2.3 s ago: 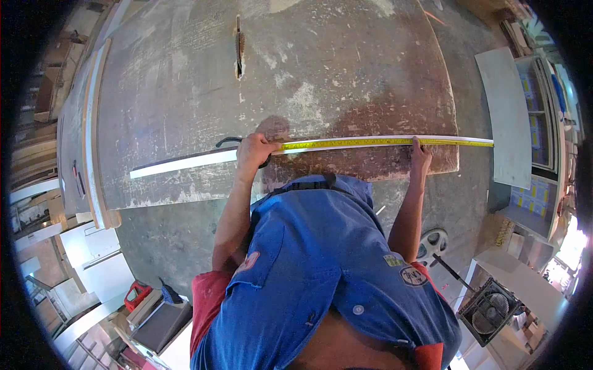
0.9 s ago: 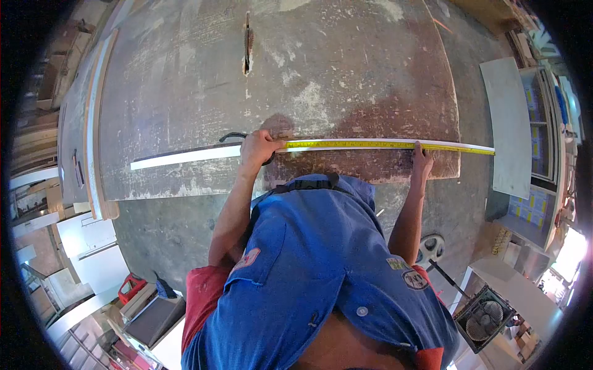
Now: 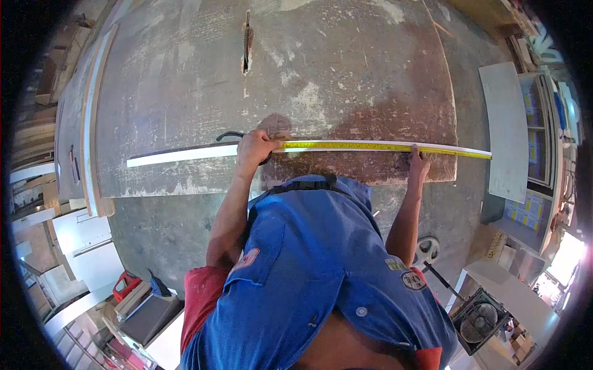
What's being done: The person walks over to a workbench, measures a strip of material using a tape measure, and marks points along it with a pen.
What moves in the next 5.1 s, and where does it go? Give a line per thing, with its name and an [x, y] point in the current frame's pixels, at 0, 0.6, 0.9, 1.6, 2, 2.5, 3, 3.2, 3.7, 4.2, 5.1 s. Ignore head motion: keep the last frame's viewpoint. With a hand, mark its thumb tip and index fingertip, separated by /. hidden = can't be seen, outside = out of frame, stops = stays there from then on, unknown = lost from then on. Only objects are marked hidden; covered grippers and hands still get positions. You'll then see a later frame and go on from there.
yellow tape measure with black case: [357, 145] [357, 158] [336, 146] [299, 150] [301, 147] stops
left hand: [281, 145]/[267, 146] [267, 161]/[262, 160] [299, 159]/[297, 153] [287, 151]/[283, 149] [291, 145]/[286, 143] [291, 146]/[287, 145] [291, 143]/[281, 144] stops
right hand: [414, 145]/[415, 152] [450, 156]/[447, 161] [346, 145]/[339, 149] [329, 150]/[327, 155] [336, 149]/[340, 151] [333, 146]/[340, 150] stops

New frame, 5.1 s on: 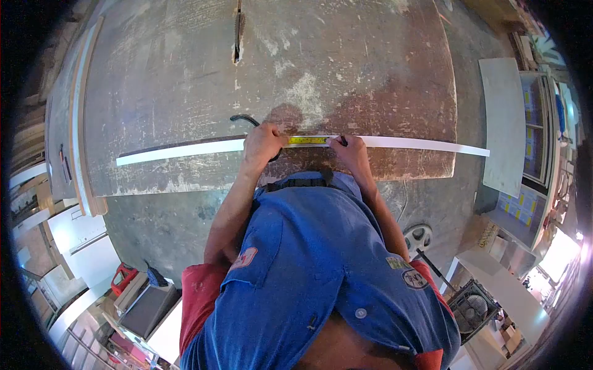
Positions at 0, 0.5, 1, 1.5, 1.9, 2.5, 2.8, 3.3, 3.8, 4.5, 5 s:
black pen: [343, 141] [343, 141] [343, 140] [344, 141] [366, 136] stops
right hand: [330, 140]/[337, 143] [330, 140]/[337, 143] [331, 141]/[337, 144] [331, 141]/[337, 146] [377, 126]/[361, 134] [360, 137]/[358, 136] stops

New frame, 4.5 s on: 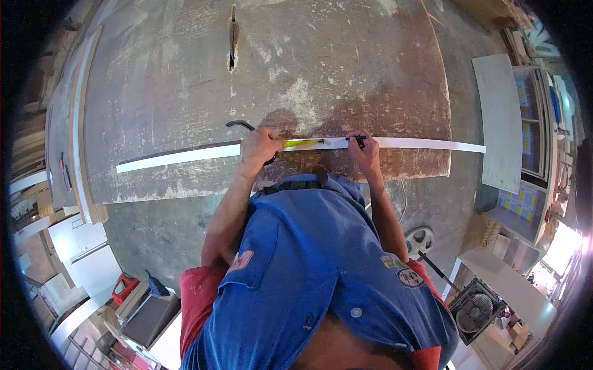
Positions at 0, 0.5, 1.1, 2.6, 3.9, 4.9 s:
yellow tape measure with black case: [291, 143] [291, 143] [291, 144] [291, 144] [228, 173] [226, 184]
black pen: [358, 140] [358, 139] [358, 140] [360, 139] [372, 137] [373, 123]
left hand: [281, 143]/[271, 142] [282, 142]/[272, 142] [282, 143]/[271, 143] [281, 143]/[271, 142] [221, 157]/[228, 154] [225, 171]/[224, 167]
right hand: [352, 139]/[351, 137] [353, 139]/[350, 138] [353, 138]/[350, 138] [355, 137]/[354, 137] [369, 132]/[367, 126] [368, 117]/[366, 112]

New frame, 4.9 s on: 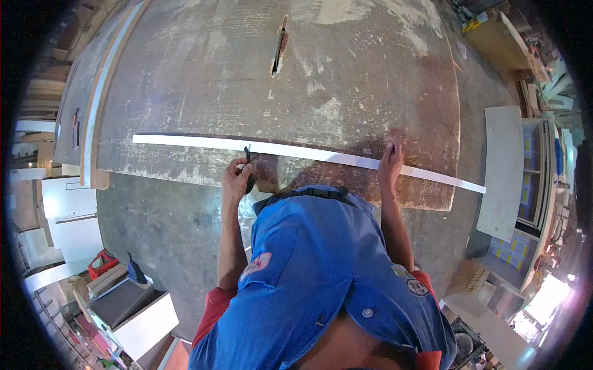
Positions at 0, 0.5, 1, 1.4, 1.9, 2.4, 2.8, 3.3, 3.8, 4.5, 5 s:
yellow tape measure with black case: [247, 179] [299, 170] [317, 170] [313, 169] [350, 180] [377, 162] [369, 166] [373, 165] [368, 162] [367, 160] [381, 164]
black pen: [393, 150] [346, 161] [331, 174] [325, 171] hidden hidden hidden hidden hidden hidden hidden
left hand: [250, 165]/[248, 162] [313, 173]/[310, 153] [322, 178]/[320, 150] [326, 183]/[328, 152] [244, 184]/[241, 182] [301, 171]/[293, 174] [264, 163]/[262, 158] [250, 154]/[246, 149] [255, 148]/[249, 146] [254, 146]/[248, 145] [249, 148]/[244, 146]
right hand: [390, 144]/[388, 139] [337, 164]/[329, 164] [318, 182]/[316, 174] [315, 184]/[312, 172] [448, 178]/[446, 182] [350, 162]/[345, 169] [414, 165]/[407, 168] [418, 170]/[408, 172] [406, 163]/[399, 172] [405, 162]/[397, 169] [442, 173]/[434, 175]

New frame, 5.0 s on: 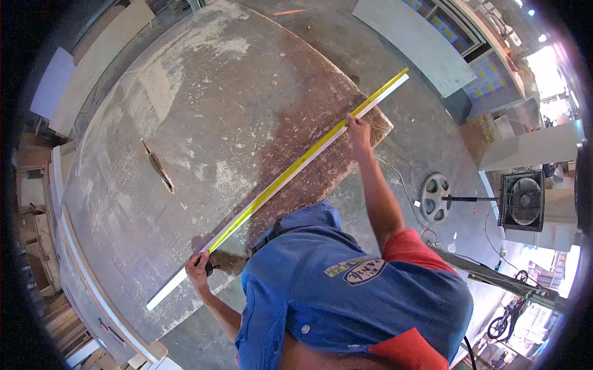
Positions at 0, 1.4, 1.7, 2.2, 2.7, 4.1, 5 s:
yellow tape measure with black case: [292, 169] [253, 209] [255, 206] stops
left hand: [206, 254]/[203, 254] [192, 263]/[191, 268] stops
right hand: [348, 114]/[344, 122] [351, 113]/[355, 119] [351, 114]/[357, 119] [351, 114]/[354, 119] [352, 114]/[353, 122] stops

